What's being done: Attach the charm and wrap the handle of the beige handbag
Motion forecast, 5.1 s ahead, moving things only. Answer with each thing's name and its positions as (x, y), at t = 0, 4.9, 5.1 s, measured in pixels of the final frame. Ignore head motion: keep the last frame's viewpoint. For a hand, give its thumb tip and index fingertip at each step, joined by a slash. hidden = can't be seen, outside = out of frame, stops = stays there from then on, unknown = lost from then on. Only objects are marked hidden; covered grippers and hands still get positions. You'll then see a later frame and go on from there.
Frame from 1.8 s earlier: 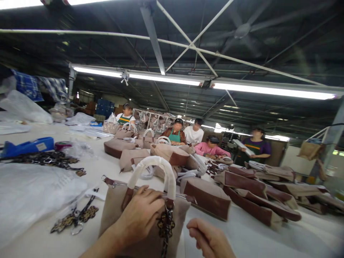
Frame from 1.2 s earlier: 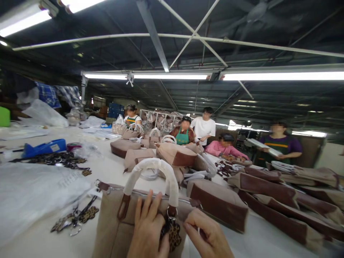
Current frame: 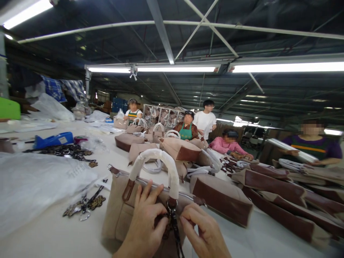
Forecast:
leopard-print flower charm: (171, 225) (172, 219) (171, 233)
left hand: (161, 219)/(167, 221) (168, 210)/(171, 206) (165, 190)/(163, 192)

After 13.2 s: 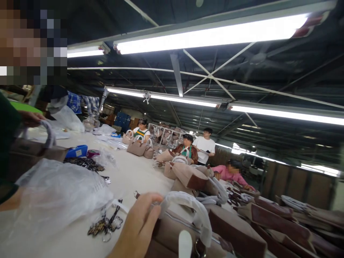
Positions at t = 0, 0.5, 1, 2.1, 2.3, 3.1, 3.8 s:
beige handbag with white-wrapped handles: (180, 233) (176, 217) (181, 222) (181, 222) (181, 222) (181, 222) (182, 218)
white wrapping strip: hidden (191, 218) (201, 216) (192, 190) (192, 190) (193, 190) (200, 199)
left hand: (163, 194)/(167, 193) (195, 185)/(187, 189) (201, 181)/(197, 188) (189, 184)/(189, 185) (191, 185)/(190, 191) (185, 188)/(189, 191) (173, 218)/(184, 202)

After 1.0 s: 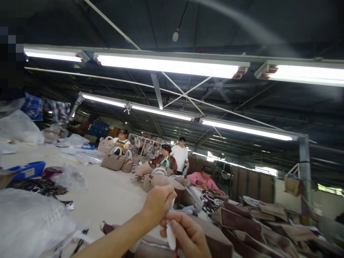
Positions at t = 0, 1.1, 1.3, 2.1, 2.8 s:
beige handbag with white-wrapped handles: (148, 245) (148, 245) (148, 245) (148, 245) (154, 237)
white wrapping strip: (171, 231) (165, 205) (165, 205) (166, 204) (171, 212)
left hand: (174, 194)/(170, 201) (163, 198)/(163, 200) (164, 199)/(163, 205) (159, 203)/(162, 206) (146, 240)/(159, 219)
right hand: (170, 222)/(165, 225) (165, 200)/(168, 212) (164, 198)/(166, 213) (171, 189)/(166, 198) (182, 194)/(179, 199)

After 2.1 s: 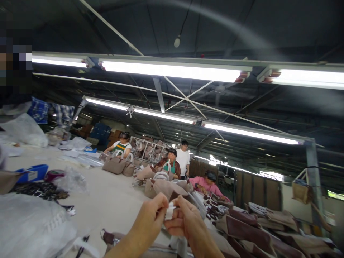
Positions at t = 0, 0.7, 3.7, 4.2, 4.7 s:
beige handbag with white-wrapped handles: (156, 249) (158, 247) (185, 207) (175, 208) (160, 211)
white wrapping strip: (170, 211) (175, 221) hidden hidden hidden
left hand: (162, 210)/(166, 213) (149, 250)/(162, 227) (176, 233)/(183, 221) unknown
right hand: (175, 195)/(170, 204) (186, 201)/(183, 206) unknown

